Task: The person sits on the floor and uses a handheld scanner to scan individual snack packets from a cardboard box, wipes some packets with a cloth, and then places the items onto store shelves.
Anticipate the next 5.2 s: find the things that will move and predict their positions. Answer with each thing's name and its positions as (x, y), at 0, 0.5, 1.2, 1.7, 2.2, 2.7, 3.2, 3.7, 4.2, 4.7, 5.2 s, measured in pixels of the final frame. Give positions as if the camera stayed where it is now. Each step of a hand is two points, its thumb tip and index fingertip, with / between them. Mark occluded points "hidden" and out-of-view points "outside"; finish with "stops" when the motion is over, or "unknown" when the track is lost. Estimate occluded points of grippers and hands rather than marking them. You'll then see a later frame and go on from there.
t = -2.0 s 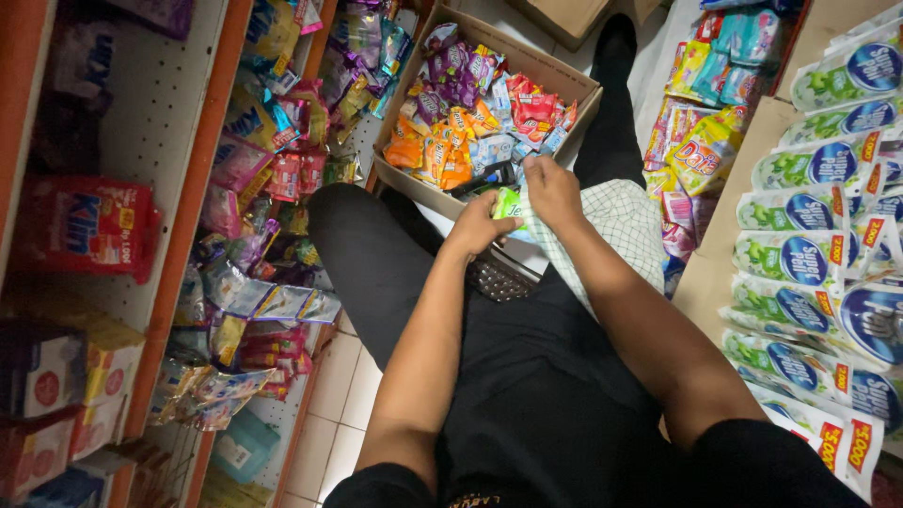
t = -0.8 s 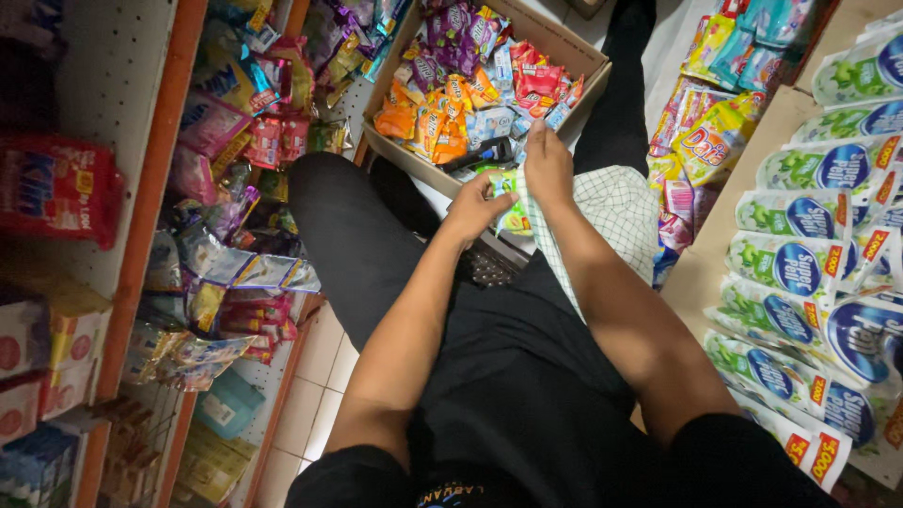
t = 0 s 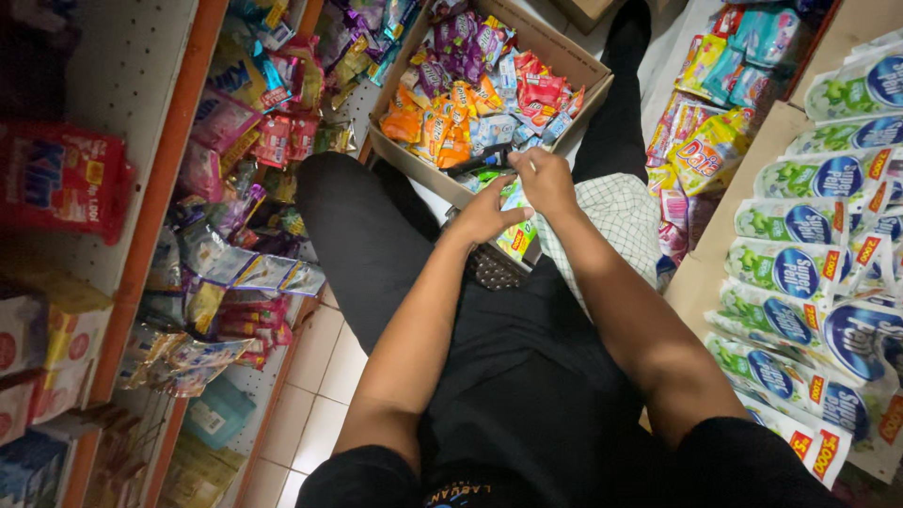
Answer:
green Jelita packet: (515, 223) (514, 216) (508, 196) (476, 181) (467, 168) (458, 155) (469, 174) (467, 168) (465, 162) stops
white checkered cloth: (610, 229) (607, 231) (604, 229) (594, 225) (590, 228) (589, 231) (590, 230) (591, 230) (594, 229) stops
left hand: (529, 216)/(511, 179) (523, 223)/(517, 205) (512, 202)/(507, 183) (471, 169)/(482, 163) (452, 164)/(463, 155) (442, 161)/(454, 153) (458, 164)/(470, 157) (460, 168)/(469, 167) (446, 164)/(459, 160) (445, 166)/(457, 162) (444, 159)/(458, 154)
right hand: (515, 153)/(519, 161) (527, 150)/(531, 164) (527, 139)/(534, 155) (486, 193)/(481, 164) (464, 216)/(462, 178) (465, 212)/(461, 189) (465, 206)/(469, 162) (461, 219)/(464, 176) (466, 214)/(472, 168) (471, 209)/(482, 165) (474, 199)/(492, 156)

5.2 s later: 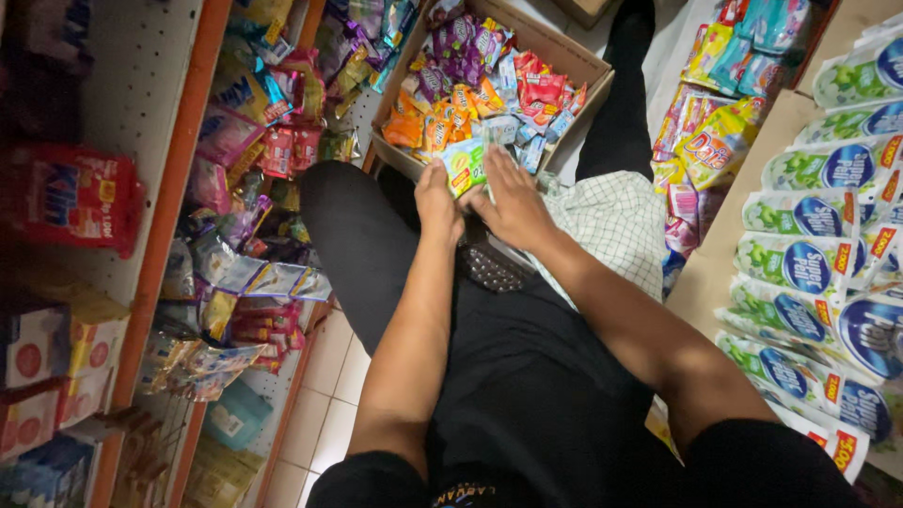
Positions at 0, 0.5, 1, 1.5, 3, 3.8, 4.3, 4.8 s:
left hand: (437, 164)/(451, 158) (427, 160)/(442, 157) (439, 157)/(457, 152) (445, 164)/(457, 167) (445, 162)/(472, 150) (436, 164)/(452, 152) (431, 161)/(451, 154) (432, 163)/(457, 161)
right hand: (470, 202)/(484, 157) (456, 233)/(460, 189) (498, 173)/(507, 149) (503, 162)/(508, 157) (474, 178)/(488, 137) (458, 194)/(473, 144) (469, 196)/(450, 175) (451, 211)/(451, 170)

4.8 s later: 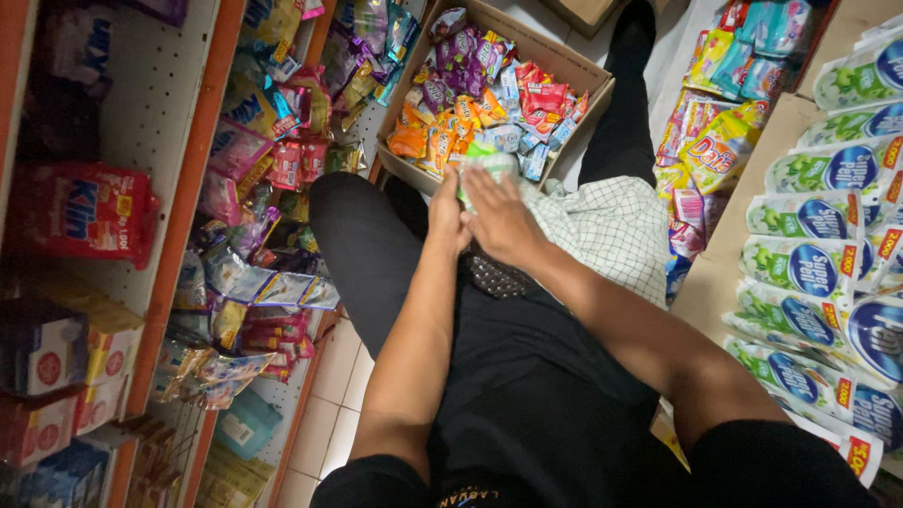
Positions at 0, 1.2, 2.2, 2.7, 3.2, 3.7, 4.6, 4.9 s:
green Jelita packet: (480, 164) (463, 182) (504, 194) (507, 197) (500, 197) (503, 197) (493, 200) (493, 206)
white checkered cloth: (601, 229) (605, 236) (617, 245) (617, 248) (615, 247) (619, 249) (615, 249) (610, 248)
left hand: (446, 167)/(470, 166) (468, 174)/(467, 159) (512, 202)/(509, 179) (515, 212)/(511, 189) (509, 206)/(506, 188) (506, 203)/(501, 187) (490, 192)/(486, 181) (499, 200)/(495, 190)
right hand: (464, 214)/(466, 174) (485, 192)/(481, 155) (531, 173)/(529, 181) (528, 179)/(524, 176) (530, 174)/(521, 180) (532, 172)/(525, 179) (522, 177)/(518, 186) (506, 192)/(510, 195)

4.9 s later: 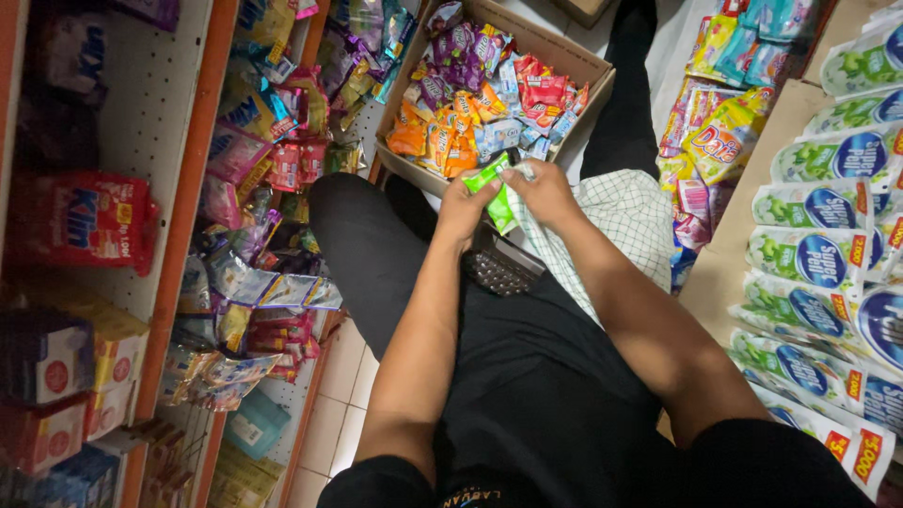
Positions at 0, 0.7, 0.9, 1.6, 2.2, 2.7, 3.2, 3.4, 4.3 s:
green Jelita packet: (492, 189) (506, 202) (509, 206) (511, 216) (513, 205) (507, 204) (501, 199) (516, 201) (478, 166)
left hand: (499, 182)/(494, 173) (510, 201)/(508, 180) (515, 207)/(514, 185) (523, 227)/(508, 187) (515, 211)/(506, 192) (518, 214)/(514, 197) (516, 216)/(507, 200) (518, 218)/(513, 205) (472, 170)/(464, 161)
right hand: (506, 173)/(510, 176) (537, 143)/(536, 166) (565, 129)/(546, 160) (550, 134)/(542, 149) (569, 127)/(556, 142) (520, 140)/(527, 158) (504, 158)/(512, 162) (540, 137)/(531, 155) (560, 142)/(557, 147)

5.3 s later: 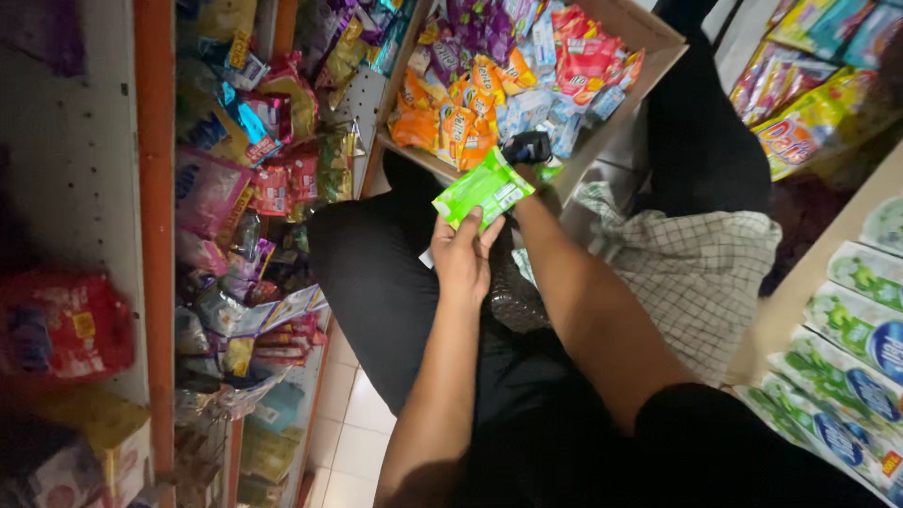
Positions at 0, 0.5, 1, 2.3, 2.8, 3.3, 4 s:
green Jelita packet: (483, 190) (473, 189) (493, 181) (540, 174) (480, 223) (351, 298) hidden
black handheld barcode scanner: (526, 150) (515, 145) (587, 152) (557, 252) hidden hidden hidden
left hand: (476, 213)/(467, 192) (447, 204)/(456, 190) (468, 206)/(481, 186) (536, 220)/(531, 192) (466, 245)/(474, 229) (299, 340)/(297, 327) unknown
right hand: (485, 165)/(492, 181) (481, 149)/(485, 158) (600, 192)/(587, 180) (583, 175)/(557, 180) (510, 242)/(497, 226) (393, 318)/(373, 291) unknown

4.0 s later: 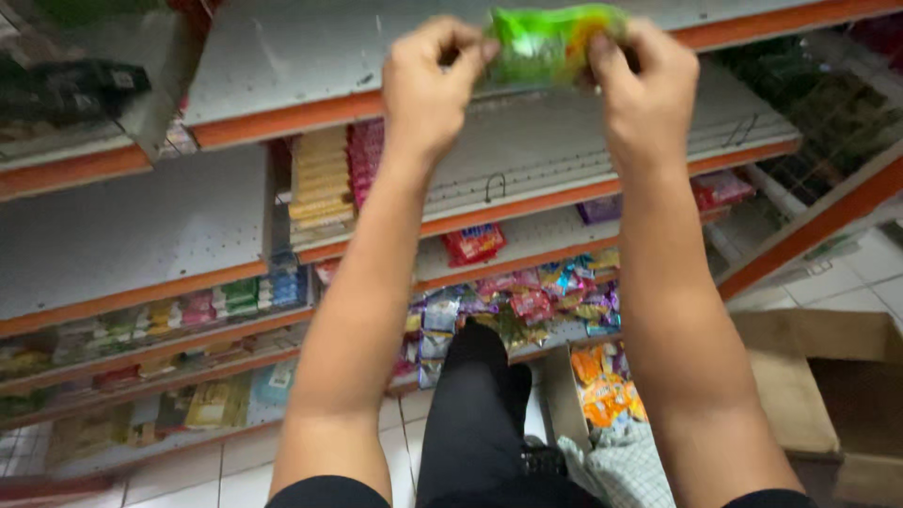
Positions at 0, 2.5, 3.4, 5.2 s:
green Jelita packet: (547, 45) outside outside outside
left hand: (488, 49)/(480, 51) outside (612, 1)/outside unknown
right hand: (599, 41)/(588, 54) outside (631, 1)/outside outside

